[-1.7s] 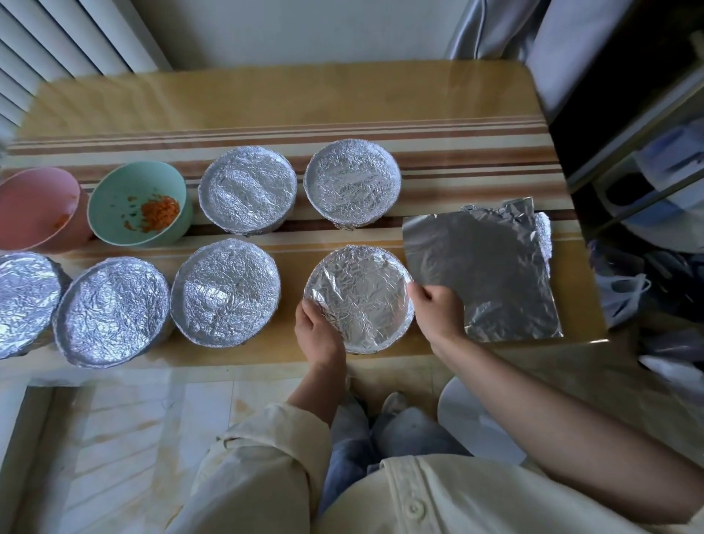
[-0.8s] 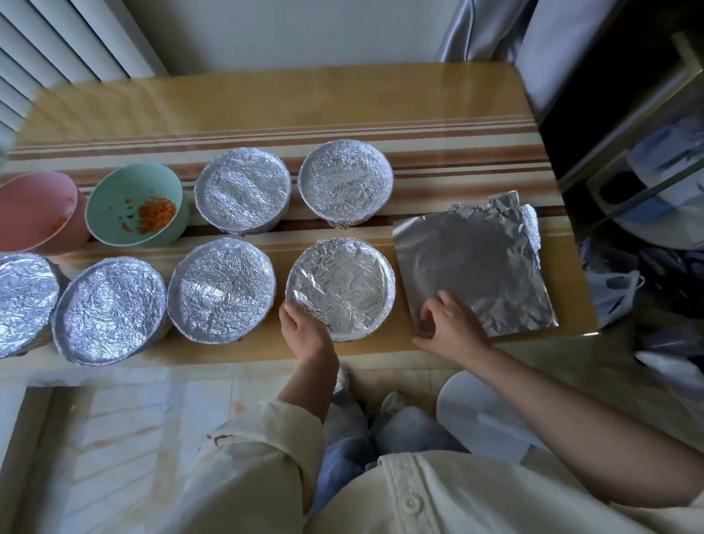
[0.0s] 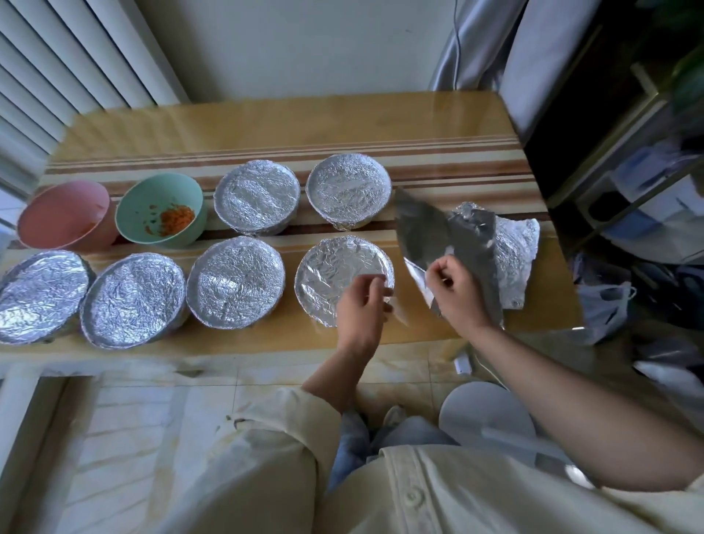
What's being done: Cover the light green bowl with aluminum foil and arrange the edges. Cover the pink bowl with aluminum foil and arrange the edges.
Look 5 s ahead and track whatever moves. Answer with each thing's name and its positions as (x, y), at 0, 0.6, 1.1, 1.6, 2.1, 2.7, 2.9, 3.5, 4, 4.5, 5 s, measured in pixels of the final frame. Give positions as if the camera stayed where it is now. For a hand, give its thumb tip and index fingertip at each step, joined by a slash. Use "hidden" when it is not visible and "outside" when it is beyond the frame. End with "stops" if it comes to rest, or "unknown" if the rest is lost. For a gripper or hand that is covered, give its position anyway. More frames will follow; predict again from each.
smooth aluminum foil sheet: (449, 253) (442, 263) (331, 245) (224, 216) (130, 197) (66, 188) (42, 198) (39, 205) (52, 205) (20, 190) outside
left hand: (374, 282)/(384, 280) (387, 270)/(398, 272) (281, 294)/(281, 289) (183, 281)/(179, 287) (49, 249)/(61, 256) (50, 247)/(58, 245) (26, 247)/(35, 248) (10, 229)/(4, 225) (28, 227)/(43, 233) outside/(20, 216) outside
right hand: (429, 273)/(430, 278) (471, 246)/(484, 241) (393, 234)/(397, 244) (297, 215)/(303, 228) (201, 211)/(200, 222) (132, 235)/(129, 225) (112, 220)/(110, 217) (85, 219)/(94, 219) (92, 220)/(90, 227) (73, 222)/(57, 215) (23, 225)/(13, 226)

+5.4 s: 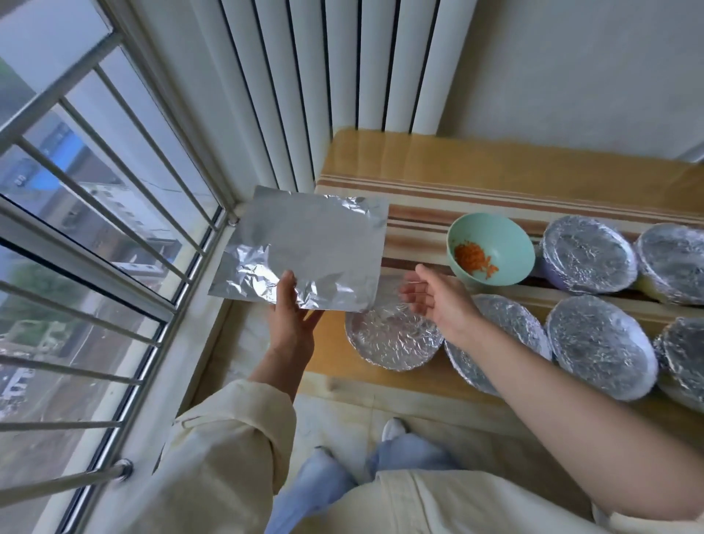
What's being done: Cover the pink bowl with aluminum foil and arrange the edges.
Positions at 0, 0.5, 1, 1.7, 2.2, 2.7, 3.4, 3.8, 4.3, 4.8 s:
smooth aluminum foil sheet: (307, 249) (274, 274) (282, 263) (291, 218) (309, 245) (347, 314) (359, 332) stops
bowl covered with crinkled foil: (394, 327) (394, 327) (392, 297) (399, 216) stops
left hand: (296, 273)/(306, 270) (264, 300)/(269, 306) (269, 285)/(275, 292) (280, 238)/(286, 241) (300, 279)/(300, 268) (324, 335)/(335, 334) (264, 316)/(279, 324) (298, 341)/(297, 353) (317, 325)/(316, 302) (347, 316)/(340, 287)
right hand: (415, 270)/(404, 280) (371, 377)/(375, 395) (385, 333)/(387, 319) (395, 245)/(396, 241) (402, 259)/(389, 277) (390, 347)/(392, 335) (416, 358)/(416, 356) (425, 344)/(442, 312) (408, 325)/(422, 294) (374, 318)/(389, 293)

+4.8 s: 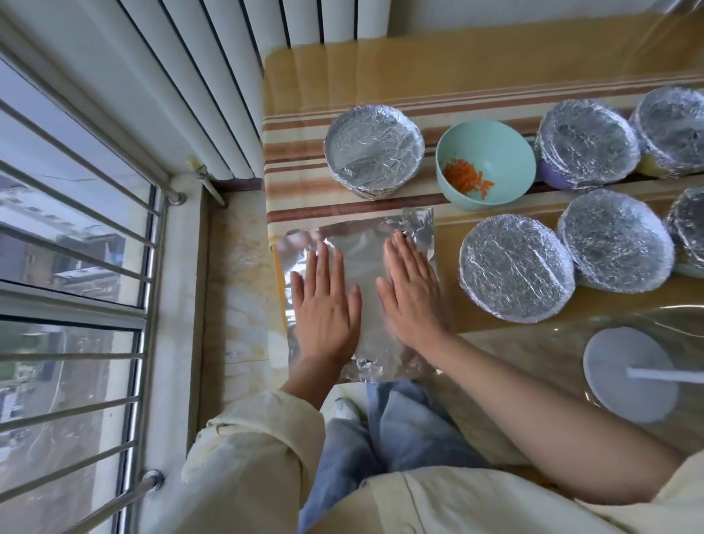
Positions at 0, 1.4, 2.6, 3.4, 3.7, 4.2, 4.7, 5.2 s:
left hand: (351, 283)/(332, 251) (336, 276)/(316, 247) (346, 291)/(317, 263) (326, 278)/(314, 258) (337, 259)/(332, 239) (325, 259)/(333, 256) (306, 276)/(328, 277) (304, 296)/(307, 289)
right hand: (382, 276)/(389, 243) (384, 260)/(386, 230) (365, 249)/(361, 218) (401, 245)/(391, 267) (359, 244)/(345, 229) (369, 231)/(363, 245) (394, 253)/(386, 241) (394, 250)/(383, 242)

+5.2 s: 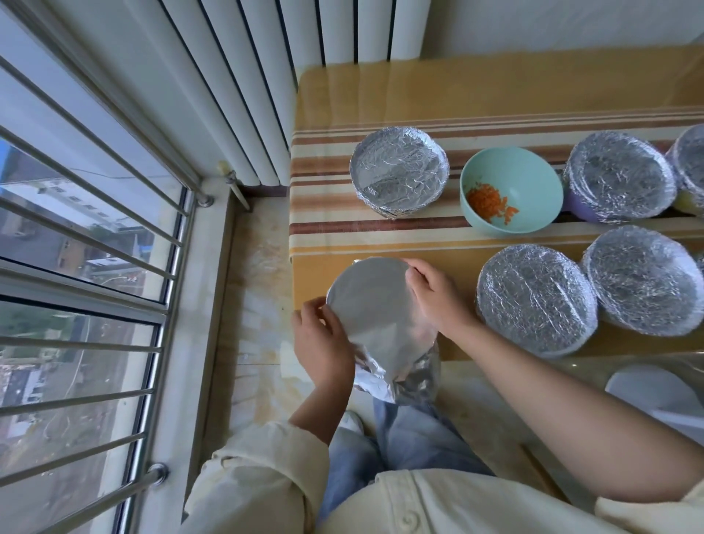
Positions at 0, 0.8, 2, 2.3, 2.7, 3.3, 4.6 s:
smooth aluminum foil sheet: (382, 319) (376, 303) (378, 303) (379, 301) (380, 298) (381, 294) (382, 287)
pink bowl: (382, 312) (378, 303) (382, 303) (384, 302) (384, 300) (384, 296) (385, 290)
left hand: (319, 310)/(323, 303) (346, 288)/(334, 270) (336, 338)/(334, 353) (342, 334)/(336, 342) (346, 330)/(342, 342) (344, 332)/(352, 348) (345, 321)/(359, 341)
right hand: (411, 271)/(401, 262) (397, 267)/(395, 244) (367, 365)/(376, 357) (371, 359)/(380, 363) (369, 365)/(380, 354) (369, 346)/(376, 356) (373, 345)/(376, 350)

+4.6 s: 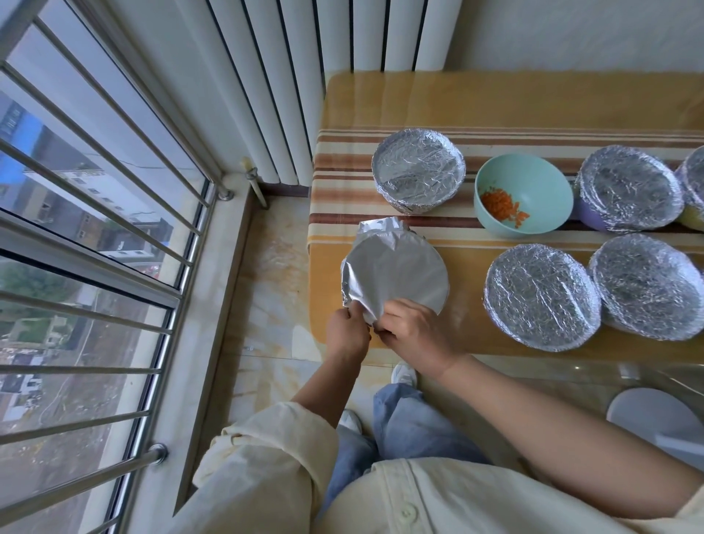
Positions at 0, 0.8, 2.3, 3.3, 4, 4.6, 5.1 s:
right hand: (383, 327)/(386, 331) (377, 333)/(382, 327) (381, 321)/(385, 324) (382, 320)/(389, 323) (389, 321)/(394, 322) (379, 310)/(388, 317) (392, 317)/(392, 319)

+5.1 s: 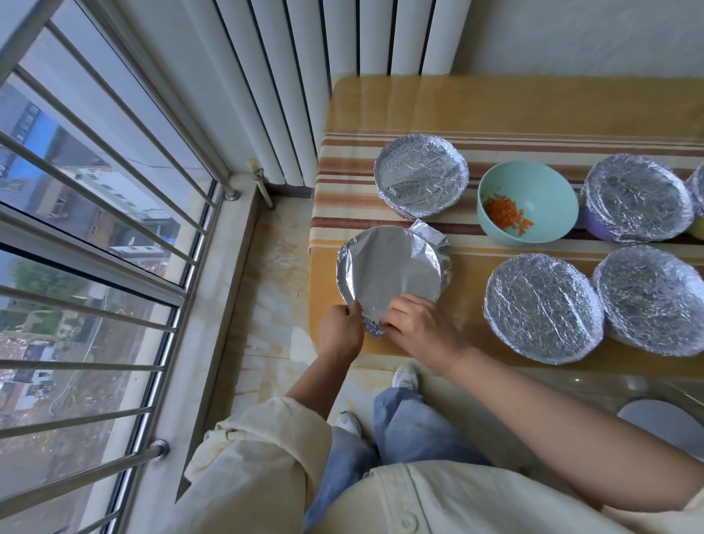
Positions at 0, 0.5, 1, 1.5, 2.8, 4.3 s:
left hand: (352, 300)/(359, 324) (368, 308)/(377, 323) (354, 306)/(364, 315) (356, 299)/(365, 321) (366, 303)/(375, 305) (348, 304)/(354, 323)

